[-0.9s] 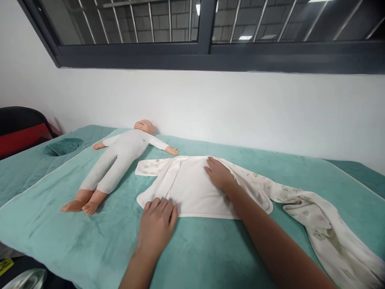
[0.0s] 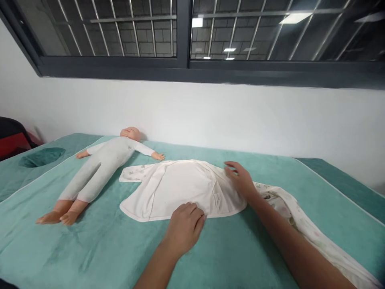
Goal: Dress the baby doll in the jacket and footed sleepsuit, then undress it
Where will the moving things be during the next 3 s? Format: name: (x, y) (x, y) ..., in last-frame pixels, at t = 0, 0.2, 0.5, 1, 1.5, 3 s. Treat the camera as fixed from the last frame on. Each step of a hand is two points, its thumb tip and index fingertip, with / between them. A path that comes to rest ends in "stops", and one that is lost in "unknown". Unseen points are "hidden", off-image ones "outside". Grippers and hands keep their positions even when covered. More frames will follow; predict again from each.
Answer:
patterned footed sleepsuit: (310, 229) (310, 229) (310, 229) (310, 229) (329, 226) (315, 223)
left hand: (203, 215)/(202, 222) (202, 214)/(201, 222) (200, 212)/(199, 221) (200, 210)/(198, 220) stops
right hand: (226, 168)/(224, 163) (245, 174)/(243, 172) (241, 179)/(242, 184) (243, 170)/(242, 172) (252, 170)/(255, 176) (213, 166)/(218, 171)

